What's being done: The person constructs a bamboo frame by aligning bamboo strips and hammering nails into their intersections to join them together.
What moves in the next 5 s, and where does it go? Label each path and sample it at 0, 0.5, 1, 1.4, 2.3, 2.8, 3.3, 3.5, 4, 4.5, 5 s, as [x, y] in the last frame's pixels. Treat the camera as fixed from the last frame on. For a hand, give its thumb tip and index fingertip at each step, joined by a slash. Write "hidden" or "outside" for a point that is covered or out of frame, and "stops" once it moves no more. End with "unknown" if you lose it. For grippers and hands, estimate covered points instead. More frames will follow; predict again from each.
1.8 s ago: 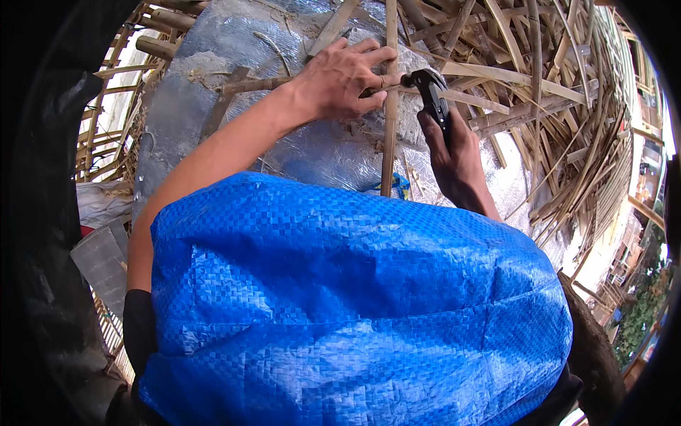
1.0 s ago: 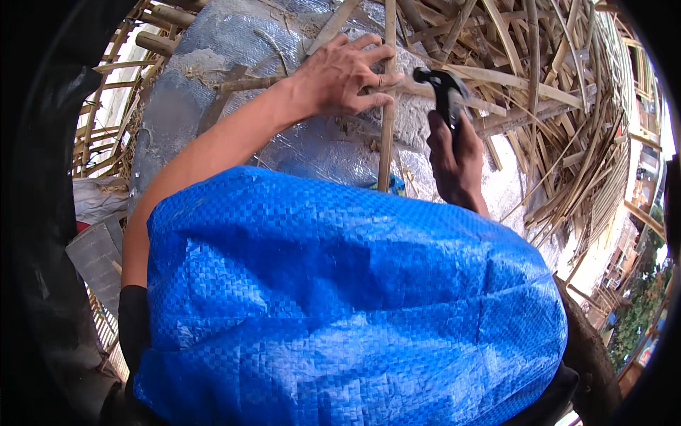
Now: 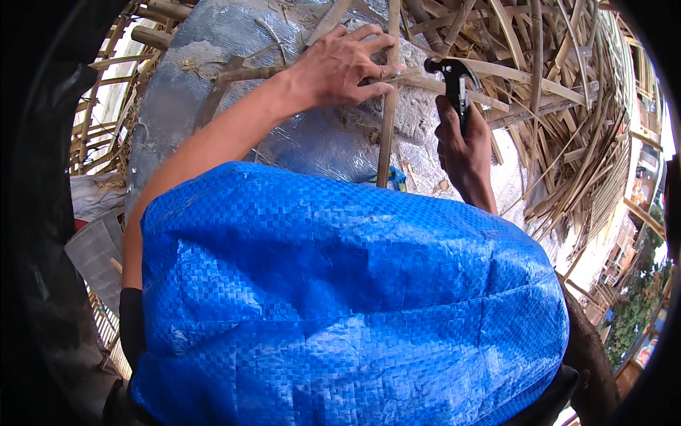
black claw hammer: [455, 91] [437, 65] [432, 61] [477, 71] [558, 137] [519, 86] [445, 79] [422, 93] [495, 66] [481, 96] [427, 104]
crossed three-strip bamboo frame: [392, 77] [390, 75] [390, 76] [390, 75] [392, 73] [391, 71] [386, 73] [390, 72] [373, 68] outside outside
left hand: [387, 91]/[397, 69] [372, 81]/[381, 74] [372, 89]/[340, 81] [372, 84]/[337, 103] [374, 81]/[333, 99] [372, 78]/[332, 99] [373, 74]/[332, 90] [379, 80]/[344, 93] [362, 77]/[321, 97] [315, 27]/[308, 54] outside
right hand: [441, 104]/[440, 112] [416, 71]/[422, 86] [409, 68]/[420, 79] [455, 78]/[449, 103] [480, 105]/[466, 109] [476, 98]/[452, 116] [451, 96]/[441, 115] [449, 109]/[443, 123] [478, 79]/[458, 104] [474, 100]/[465, 119] [370, 143]/[380, 109]

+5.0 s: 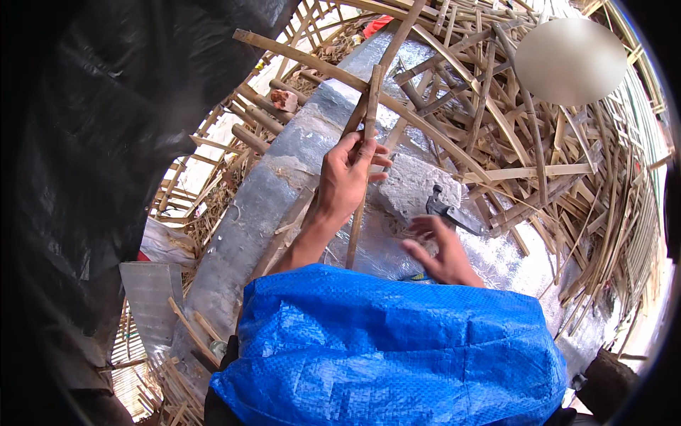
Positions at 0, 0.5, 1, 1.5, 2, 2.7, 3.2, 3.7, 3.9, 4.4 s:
crossed three-strip bamboo frame: [371, 93] [434, 101] [396, 49] [391, 45] [394, 44] [388, 44] [548, 35] hidden outside outside
left hand: [376, 140]/[382, 136] [392, 158]/[372, 146] [375, 150]/[357, 169] [367, 151]/[348, 170] [364, 151]/[345, 172] [355, 152]/[342, 171] [321, 132]/[338, 129] [454, 142]/[418, 102] [480, 47]/[426, 37] [399, 64]/[400, 61]
right hand: [410, 243]/[418, 220] [402, 229]/[395, 231] [423, 210]/[414, 220] [438, 209]/[427, 215] [438, 209]/[437, 236] [450, 204]/[450, 229] [500, 181]/[483, 205] [507, 25]/[505, 37] [468, 19]/[472, 21] [405, 105]/[399, 126]

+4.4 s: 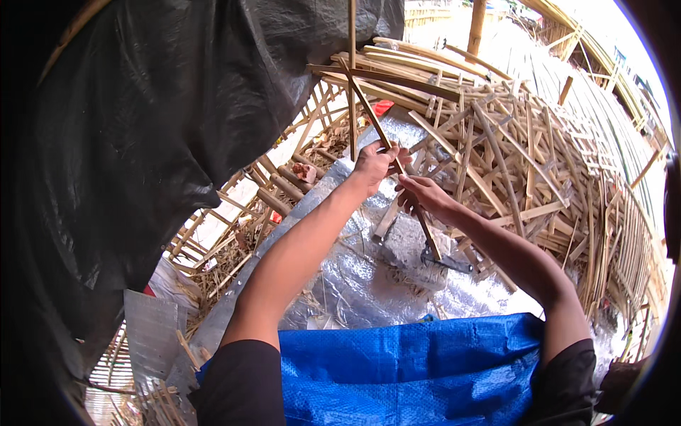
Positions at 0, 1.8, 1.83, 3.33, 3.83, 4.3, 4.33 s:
crossed three-strip bamboo frame: [350, 72] [265, 140] [275, 140] [110, 197] [286, 110] [338, 95] [336, 95]
left hand: [398, 146]/[398, 144] [343, 160]/[346, 181] [343, 162]/[355, 180] [174, 249]/[180, 273] [344, 206]/[347, 219] [359, 184]/[349, 201] [358, 184]/[347, 203]
right hand: [402, 176]/[398, 192] [372, 230]/[394, 252] [373, 228]/[395, 250] [336, 320]/[341, 300] [352, 263]/[361, 281] [342, 267]/[347, 275] [340, 269]/[347, 277]

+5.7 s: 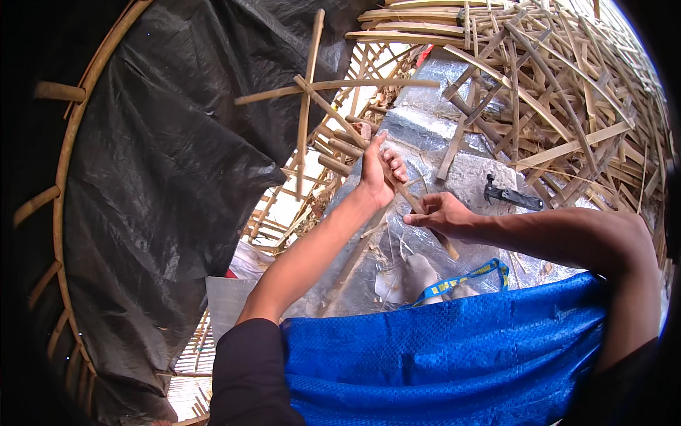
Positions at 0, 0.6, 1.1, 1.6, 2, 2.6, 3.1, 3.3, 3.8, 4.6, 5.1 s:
crossed three-strip bamboo frame: [308, 87] [282, 74] [297, 62] [435, 17] [423, 22] [414, 15] [431, 20] [417, 6] [393, 21] [382, 30] [392, 43]
left hand: [383, 131]/[383, 159] [394, 141]/[381, 171] [419, 137]/[422, 155] [447, 151]/[465, 163] [451, 152]/[466, 158] [442, 136]/[465, 148] [454, 150]/[465, 148] [453, 147]/[456, 146] [454, 150]/[448, 144] [445, 156]/[446, 144] [453, 164]/[439, 149]
right hand: [405, 219]/[421, 226] [427, 218]/[435, 229] [427, 208]/[450, 213] [443, 216]/[441, 228] [445, 217]/[442, 230] [438, 223]/[450, 229] [446, 211]/[452, 222] [450, 206]/[450, 217] [457, 205]/[448, 223] [459, 205]/[456, 219] [465, 194]/[458, 222]

